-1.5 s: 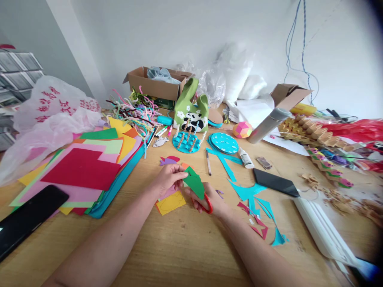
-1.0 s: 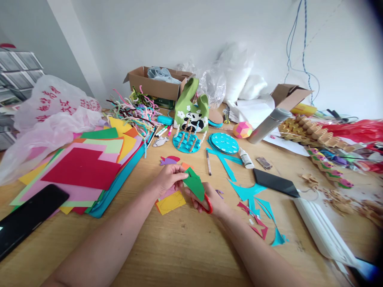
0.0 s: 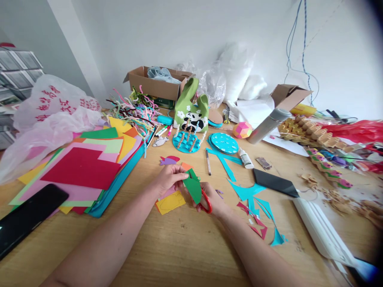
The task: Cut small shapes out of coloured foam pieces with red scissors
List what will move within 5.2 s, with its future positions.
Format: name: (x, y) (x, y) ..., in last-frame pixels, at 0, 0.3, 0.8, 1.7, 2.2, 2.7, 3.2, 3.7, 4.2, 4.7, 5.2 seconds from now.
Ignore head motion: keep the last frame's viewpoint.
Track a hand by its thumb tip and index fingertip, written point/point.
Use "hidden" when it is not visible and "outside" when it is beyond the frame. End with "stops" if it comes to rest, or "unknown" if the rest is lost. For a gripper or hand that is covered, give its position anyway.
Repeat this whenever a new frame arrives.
red-handled scissors: (203, 199) (204, 198) (203, 196) (201, 193) stops
green foam piece: (193, 186) (193, 186) (193, 186) (189, 187) (187, 187) (187, 187) (184, 185) stops
right hand: (181, 193)/(186, 201) (181, 191)/(184, 199) (182, 193)/(190, 202) (187, 196)/(196, 205) stops

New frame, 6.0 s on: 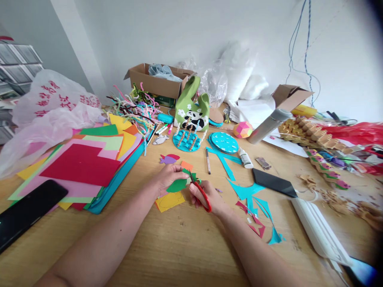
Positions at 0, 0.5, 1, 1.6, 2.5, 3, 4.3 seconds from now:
red-handled scissors: (199, 190) (199, 190) (204, 185) (199, 189) (219, 178) (217, 183) (221, 190)
green foam piece: (180, 183) (180, 183) (187, 176) (180, 158) (190, 166) (188, 169) (193, 177)
small green foam offcut: hidden hidden hidden hidden (198, 178) (196, 188) (203, 188)
left hand: (190, 177)/(189, 175) (191, 176)/(189, 176) (190, 179)/(191, 176) (183, 162)/(180, 161) (193, 170)/(191, 170) (198, 176)/(193, 179) (204, 185)/(200, 188)
right hand: (185, 187)/(194, 202) (184, 188)/(195, 202) (194, 177)/(197, 197) (193, 184)/(194, 200) (202, 175)/(205, 174) (201, 184)/(202, 181) (203, 183)/(205, 189)

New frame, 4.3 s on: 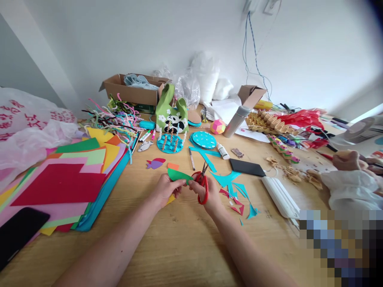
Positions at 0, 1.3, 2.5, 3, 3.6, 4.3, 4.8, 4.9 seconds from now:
red-handled scissors: (202, 182) (193, 194) stops
small green foam offcut: (187, 183) (203, 184) stops
left hand: (188, 180)/(186, 184) (185, 176)/(184, 176) stops
right hand: (187, 178)/(190, 184) (182, 185)/(185, 201) (183, 184)/(186, 200) (181, 185)/(185, 199) (181, 185)/(186, 200) stops

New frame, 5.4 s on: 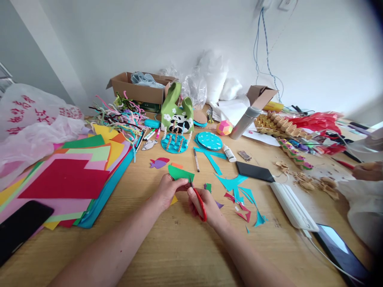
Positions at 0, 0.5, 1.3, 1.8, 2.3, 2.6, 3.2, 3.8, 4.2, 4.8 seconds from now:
left hand: (190, 181)/(189, 181) (191, 181)/(189, 180) (190, 181)/(190, 181) (190, 181)/(189, 181) (181, 169)/(180, 168) (181, 169)/(176, 162) (182, 166)/(178, 166) (191, 182)/(187, 180) stops

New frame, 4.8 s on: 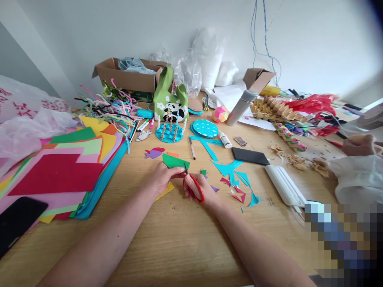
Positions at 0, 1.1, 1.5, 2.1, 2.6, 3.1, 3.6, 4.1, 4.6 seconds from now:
green foam piece: (175, 162) (178, 176) (181, 179) stops
right hand: (182, 176)/(186, 191) (188, 172)/(187, 192) (186, 174)/(187, 193) (185, 174)/(187, 194) (184, 174)/(187, 193) (184, 174)/(186, 191) (182, 176)/(186, 190) stops

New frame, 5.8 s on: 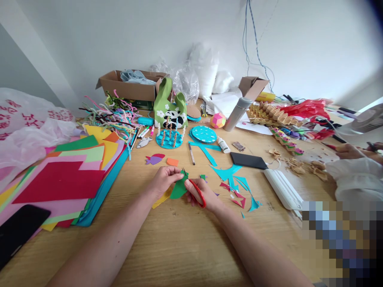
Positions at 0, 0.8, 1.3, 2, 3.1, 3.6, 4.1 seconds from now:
green foam piece: (180, 186) (176, 185) (175, 185) (179, 166) (174, 170) stops
left hand: (186, 176)/(183, 177) (186, 177)/(183, 177) (184, 177)/(181, 178) (181, 168)/(178, 169) (186, 172)/(183, 176) stops
right hand: (180, 183)/(188, 196) (180, 184)/(189, 197) (180, 185)/(190, 197) (187, 173)/(192, 191) (183, 178)/(187, 195) stops

